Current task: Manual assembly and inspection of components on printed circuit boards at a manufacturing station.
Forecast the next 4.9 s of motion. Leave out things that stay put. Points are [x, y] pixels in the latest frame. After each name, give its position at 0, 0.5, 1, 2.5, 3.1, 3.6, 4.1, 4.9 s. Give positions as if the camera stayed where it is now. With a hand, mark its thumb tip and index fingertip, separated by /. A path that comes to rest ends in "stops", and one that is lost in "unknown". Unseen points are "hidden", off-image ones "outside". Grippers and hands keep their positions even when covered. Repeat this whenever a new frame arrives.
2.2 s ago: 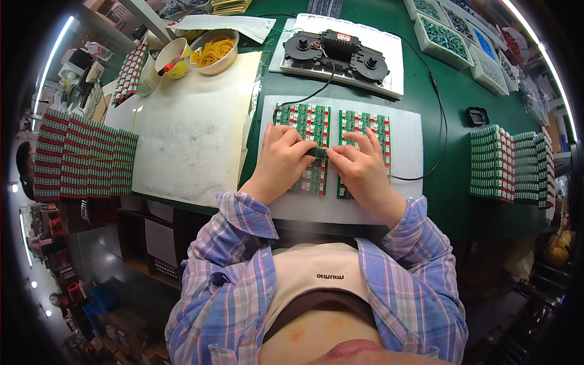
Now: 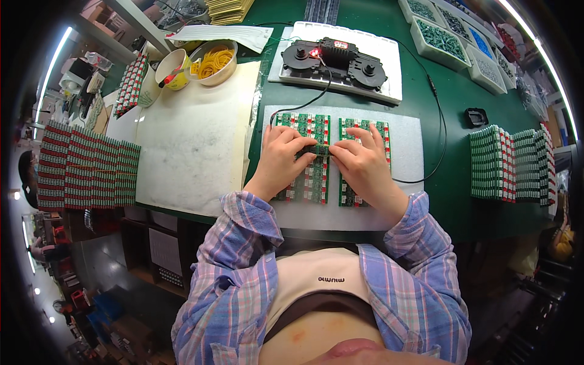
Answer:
small green test probe board with black cables: [318, 150] [320, 149] [322, 139] [319, 138] [319, 138] [320, 138] [322, 126] [315, 125]
right hand: [337, 155]/[334, 151] [336, 156]/[333, 152] [339, 147]/[334, 141] [336, 148]/[331, 138] [334, 148]/[330, 138] [335, 146]/[329, 135] [339, 140]/[333, 126] [334, 138]/[329, 126]

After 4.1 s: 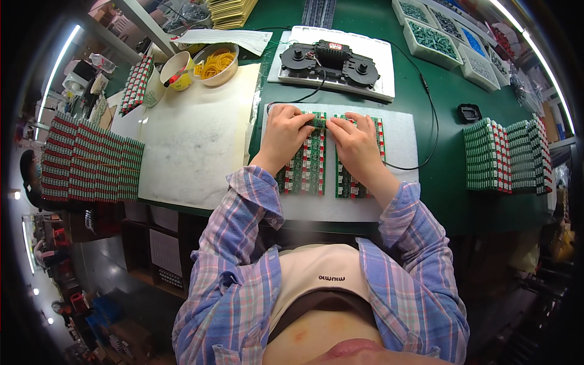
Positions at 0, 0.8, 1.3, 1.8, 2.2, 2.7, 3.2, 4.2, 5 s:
right hand: [335, 136]/[329, 123] [330, 135]/[325, 123] [333, 129]/[329, 120] [331, 131]/[327, 122] [330, 131]/[326, 123] [334, 124]/[328, 112] stops

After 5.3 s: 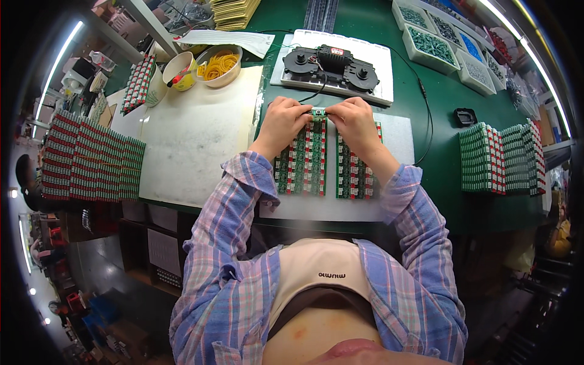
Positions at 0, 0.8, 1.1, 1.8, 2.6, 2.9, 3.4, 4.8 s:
small green test probe board with black cables: [318, 113] [303, 117] [302, 116] [303, 117] [303, 114] [303, 115] [303, 123] [301, 121]
left hand: [308, 118]/[309, 109] [296, 120]/[298, 111] [296, 121]/[299, 111] [295, 121]/[298, 109] [294, 119]/[297, 108] [296, 118]/[298, 109] [294, 128]/[296, 120] [292, 127]/[295, 119]
right hand: [329, 118]/[326, 111] [317, 120]/[314, 116] [313, 122]/[311, 117] [317, 122]/[312, 113] [315, 121]/[312, 115] [316, 120]/[313, 114] [315, 126]/[313, 125] [315, 126]/[311, 122]

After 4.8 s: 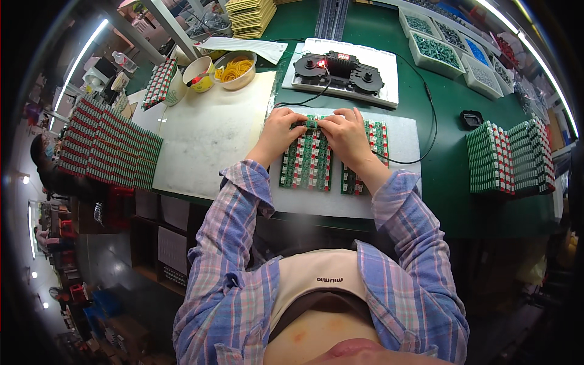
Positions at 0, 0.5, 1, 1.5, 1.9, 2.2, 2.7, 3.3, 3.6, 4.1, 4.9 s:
small green test probe board with black cables: [310, 123] [311, 124] [312, 125] [313, 131] [313, 136] [313, 137] [310, 136] [323, 131] [322, 131] [324, 133] [323, 143]
left hand: [302, 129]/[305, 121] [304, 128]/[306, 121] [305, 130]/[307, 122] [304, 132]/[306, 125] [304, 140]/[307, 132] [304, 141]/[307, 132] [304, 140]/[306, 133] [315, 134]/[317, 125] [315, 137]/[317, 128] [315, 135]/[317, 127] [315, 147]/[315, 140]
right hand: [323, 128]/[320, 124] [323, 129]/[319, 124] [326, 131]/[323, 127] [325, 133]/[323, 130] [324, 140]/[323, 138] [328, 144]/[323, 138] [326, 149]/[317, 136] [337, 137]/[333, 129] [335, 138]/[331, 131] [337, 139]/[333, 133] [337, 150]/[332, 142]

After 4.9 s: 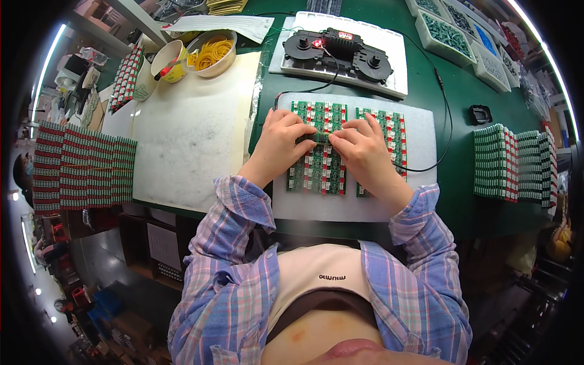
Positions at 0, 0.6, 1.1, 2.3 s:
left hand: [311, 143]/[311, 135] [283, 114]/[279, 102] [305, 140]/[310, 126] [309, 148]/[315, 137]

